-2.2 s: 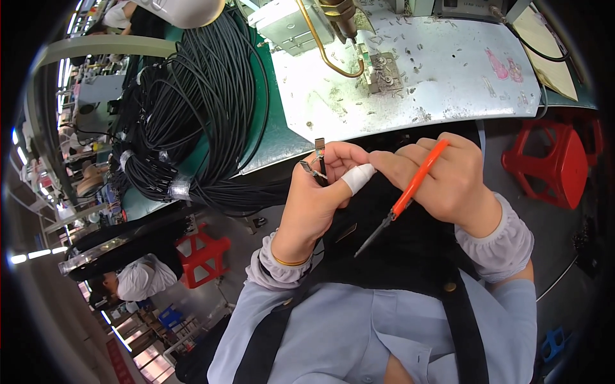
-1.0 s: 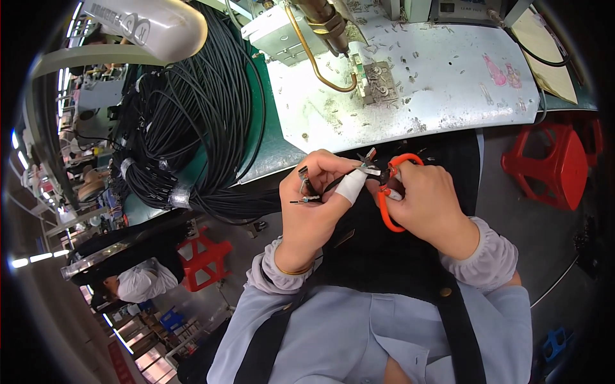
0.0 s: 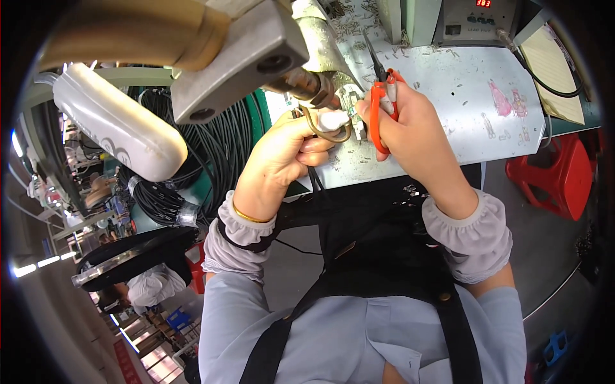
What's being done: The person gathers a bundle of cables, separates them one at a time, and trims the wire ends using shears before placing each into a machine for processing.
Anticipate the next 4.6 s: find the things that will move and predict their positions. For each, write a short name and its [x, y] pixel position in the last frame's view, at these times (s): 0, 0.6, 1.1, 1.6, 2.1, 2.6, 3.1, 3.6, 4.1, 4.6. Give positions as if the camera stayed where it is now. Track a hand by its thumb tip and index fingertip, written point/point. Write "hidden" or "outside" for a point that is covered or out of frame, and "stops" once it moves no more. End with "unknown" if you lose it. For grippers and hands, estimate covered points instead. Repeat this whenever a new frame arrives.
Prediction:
orange-handled shears: [383, 96] [384, 99] [410, 135] [396, 190] [387, 237] [404, 220] [385, 215] [411, 179] [382, 102] [379, 105]
few black cables with metal connectors: [322, 130] [321, 136] [338, 158] [344, 209] [326, 215] [348, 213] [337, 213] [326, 145] [327, 129] [330, 133]
left hand: [330, 113]/[333, 118] [327, 124]/[329, 117] [338, 146]/[350, 140] [357, 208]/[356, 193] [350, 211]/[348, 202] [348, 218]/[347, 204] [347, 213]/[340, 197] [338, 144]/[339, 134] [337, 117]/[334, 116] [338, 118]/[334, 121]
right hand: [362, 104]/[368, 111] [368, 108]/[367, 109] [383, 135]/[388, 137] [368, 198]/[386, 203] [377, 205]/[364, 199] [374, 208]/[372, 202] [370, 224]/[388, 214] [381, 176]/[388, 185] [362, 108]/[369, 111] [361, 112]/[372, 114]

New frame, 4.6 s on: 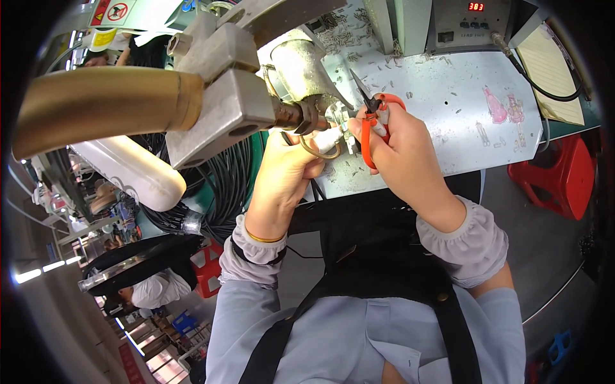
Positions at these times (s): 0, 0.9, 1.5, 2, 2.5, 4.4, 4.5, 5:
orange-handled shears: [373, 117] [385, 134] [391, 208] [387, 200] [398, 260] [384, 118] [379, 112] [373, 112]
few black cables with metal connectors: [325, 146] [326, 155] [357, 222] [351, 219] [350, 229] [334, 135] stops
left hand: [332, 132]/[328, 134] [326, 154]/[332, 143] [370, 224]/[374, 203] [354, 219]/[345, 205] [343, 228]/[346, 217] [330, 134]/[329, 132] [330, 133]/[329, 131] [330, 132]/[326, 139]
right hand: [355, 125]/[365, 126] [362, 138]/[369, 141] [368, 212]/[371, 214] [355, 224]/[369, 224] [387, 220]/[368, 222] [367, 125]/[373, 132] [361, 121]/[369, 127] [358, 121]/[365, 122]

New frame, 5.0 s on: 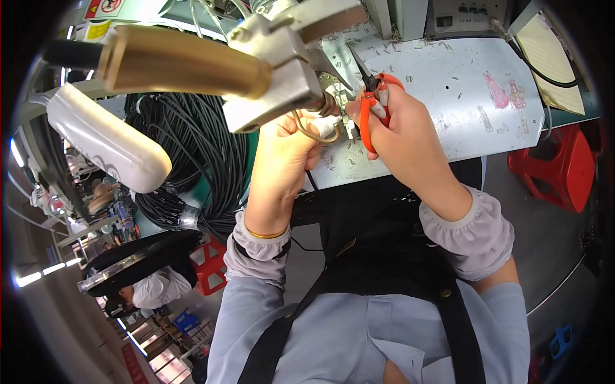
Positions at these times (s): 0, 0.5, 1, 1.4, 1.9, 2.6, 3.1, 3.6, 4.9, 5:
orange-handled shears: [372, 98] [373, 101] [416, 199] [405, 229] [502, 182] [537, 219] [535, 232] [528, 233] stops
bundle of black cables with connectors: [217, 225] [217, 225] [217, 225] [217, 225] [217, 225] [338, 209] [332, 256] [309, 259] [303, 270] [302, 268]
few black cables with metal connectors: [332, 119] [332, 123] [360, 216] [358, 237] [377, 211] hidden hidden hidden hidden hidden
black cable with metal connector: hidden hidden hidden hidden hidden hidden [325, 226] [250, 224] [224, 230] [224, 227]
left hand: [327, 118]/[324, 126] [326, 124]/[328, 123] [341, 226]/[352, 212] [344, 242]/[354, 227] [368, 232]/[374, 206] [372, 206]/[374, 179] [352, 274]/[346, 223] [323, 284]/[322, 225] [319, 296]/[327, 226] [315, 295]/[325, 227]
right hand: [356, 108]/[363, 109] [358, 115]/[366, 118] [384, 205]/[384, 220] [387, 227]/[383, 252] [485, 165]/[462, 176] [536, 202]/[526, 205] [537, 215]/[526, 217] [530, 218]/[518, 220] [528, 213]/[517, 216] [529, 213]/[517, 216]

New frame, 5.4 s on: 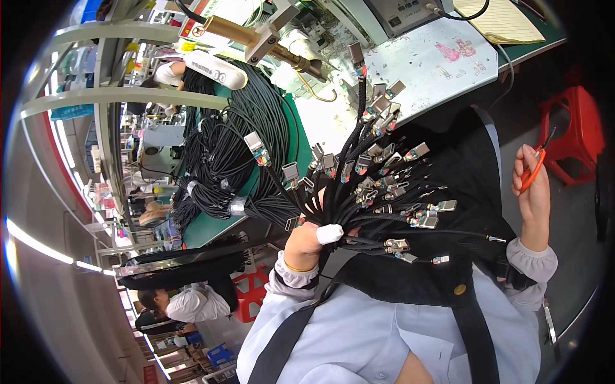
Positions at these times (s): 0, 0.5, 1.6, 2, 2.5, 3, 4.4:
bundle of black cables with connectors: [329, 217] [343, 211] [346, 203] [343, 202] [339, 205] [335, 204] [350, 202]
black cable with metal connector: [268, 167] [295, 165] [303, 139] [291, 136] [272, 148] [287, 149] [360, 164]
left hand: [338, 233]/[346, 179] [352, 230]/[353, 180] [356, 219]/[364, 187] [352, 216]/[361, 190] [343, 215]/[347, 179] [343, 218]/[351, 175] [376, 217]/[384, 194]

